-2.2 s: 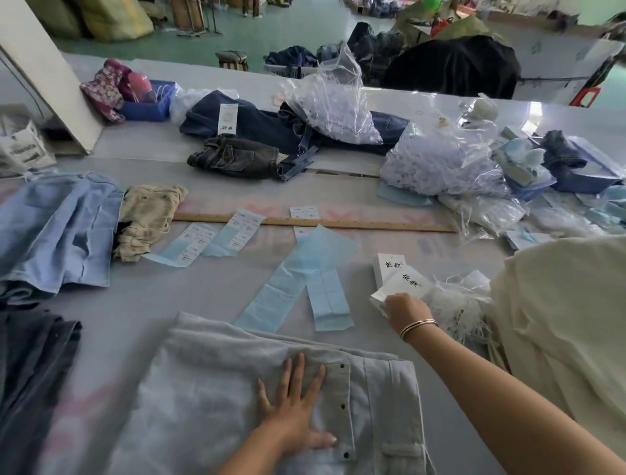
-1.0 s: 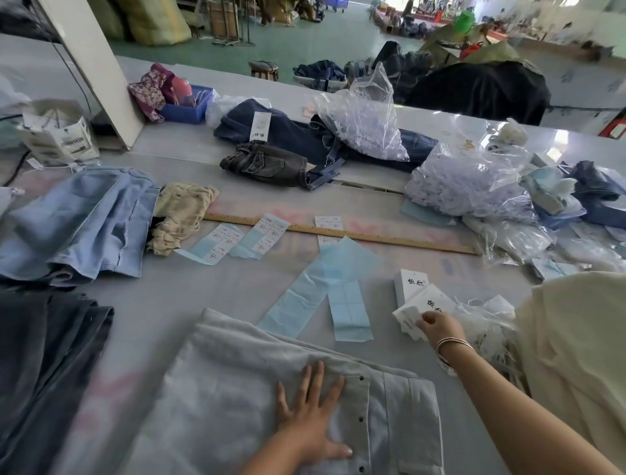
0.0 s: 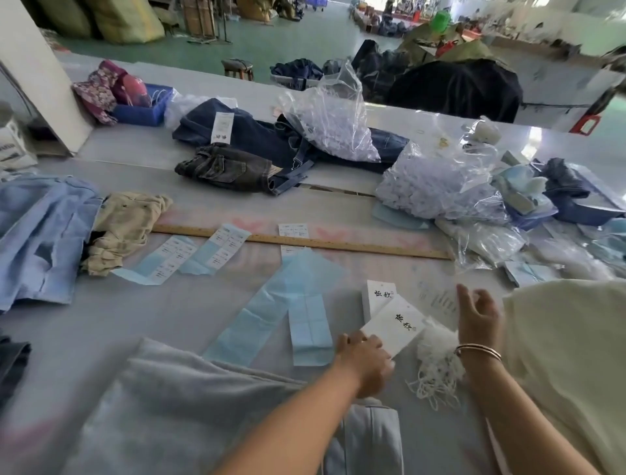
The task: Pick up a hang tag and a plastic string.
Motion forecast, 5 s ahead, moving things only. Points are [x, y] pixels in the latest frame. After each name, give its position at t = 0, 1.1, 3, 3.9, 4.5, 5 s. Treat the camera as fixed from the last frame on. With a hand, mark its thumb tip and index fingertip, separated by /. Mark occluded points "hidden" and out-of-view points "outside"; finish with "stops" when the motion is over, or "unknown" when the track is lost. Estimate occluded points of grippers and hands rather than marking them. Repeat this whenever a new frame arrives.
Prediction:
white hang tag with black characters: [391, 328] [203, 316] hidden [214, 299] [203, 312] [194, 298]
left hand: [383, 357]/[384, 352] [207, 291]/[212, 295] unknown
right hand: [456, 288]/[452, 301] [213, 264]/[216, 264] unknown

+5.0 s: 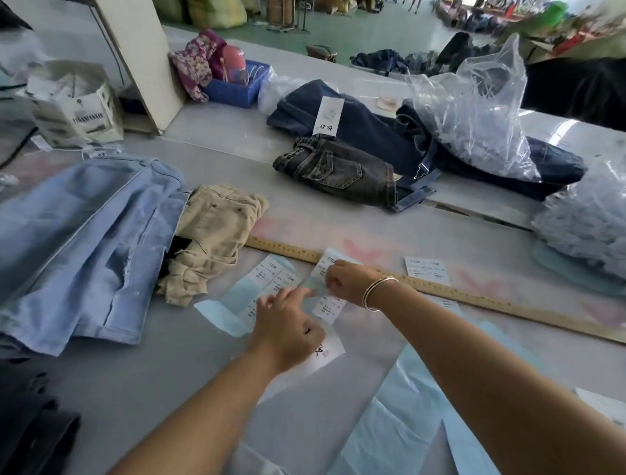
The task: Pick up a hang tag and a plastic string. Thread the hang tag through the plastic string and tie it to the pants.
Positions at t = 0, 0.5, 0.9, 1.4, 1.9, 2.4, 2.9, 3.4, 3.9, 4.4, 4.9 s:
white hang tag with black characters: [301, 364] [284, 349] [282, 349] [281, 349] [301, 379] outside outside outside outside outside hidden
small printed sticker label: [329, 308] [329, 308] [335, 306] [431, 321] outside hidden hidden hidden hidden hidden hidden
light blue sticker backing sheet: [325, 284] [327, 284] [328, 284] [327, 282] [313, 298] stops
left hand: [314, 324]/[318, 311] [314, 320]/[322, 275] [313, 321]/[329, 276] [311, 321]/[321, 273] [350, 332]/[331, 317] outside outside outside outside outside unknown
right hand: [330, 284]/[327, 281] [332, 286]/[329, 281] [331, 283]/[325, 278] [420, 323]/[433, 323] outside unknown

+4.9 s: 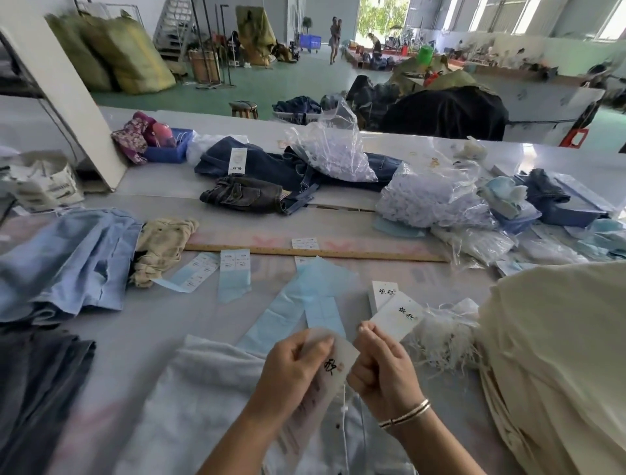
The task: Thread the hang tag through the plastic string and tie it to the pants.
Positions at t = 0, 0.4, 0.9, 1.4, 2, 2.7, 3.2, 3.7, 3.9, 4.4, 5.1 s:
white hang tag with black characters: [315, 394] [299, 407] [295, 417] [295, 423] [299, 424] [305, 457] outside outside outside outside outside
white plastic string: [358, 329] [346, 367] [327, 425] [329, 419] [319, 440] hidden hidden [349, 416] [360, 429] outside [363, 456]
small printed sticker label: [312, 396] [294, 415] [290, 423] [290, 427] [294, 431] [306, 461] outside outside hidden hidden hidden
left hand: [334, 336]/[339, 345] [319, 349]/[324, 365] [315, 360]/[325, 363] [313, 362]/[323, 367] [317, 363]/[317, 373] [320, 389]/[325, 403] unknown
right hand: [357, 333]/[359, 338] [329, 352]/[325, 360] [322, 354]/[319, 365] [324, 359]/[321, 370] [323, 362]/[322, 379] [316, 385]/[311, 381] [346, 417]/[342, 435] [381, 419]/[375, 427] [410, 420]/[398, 429] outside/[391, 459] outside/[364, 453]

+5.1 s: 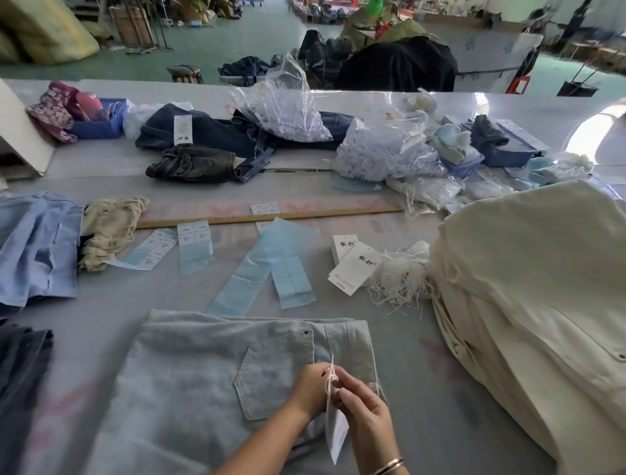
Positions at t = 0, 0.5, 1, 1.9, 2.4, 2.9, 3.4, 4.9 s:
white hang tag with black characters: [335, 416] [377, 439] [367, 442] [347, 418] [346, 432] [354, 438] [370, 444] [354, 435]
white plastic string: [331, 382] [376, 416] [352, 410] [336, 394] [336, 380] [342, 377] [354, 391] [353, 373]
left hand: [344, 381]/[349, 382] [370, 398]/[368, 418] [349, 370]/[351, 385] [317, 368]/[324, 351] [318, 395]/[331, 381] [339, 364]/[337, 369] [345, 381]/[343, 388] [352, 372]/[345, 366]
right hand: [337, 397]/[330, 379] [375, 392]/[371, 377] [357, 407]/[371, 409] [336, 376]/[345, 369] [334, 373]/[345, 369] [344, 385]/[341, 366] [363, 410]/[350, 389] [359, 371]/[354, 363]

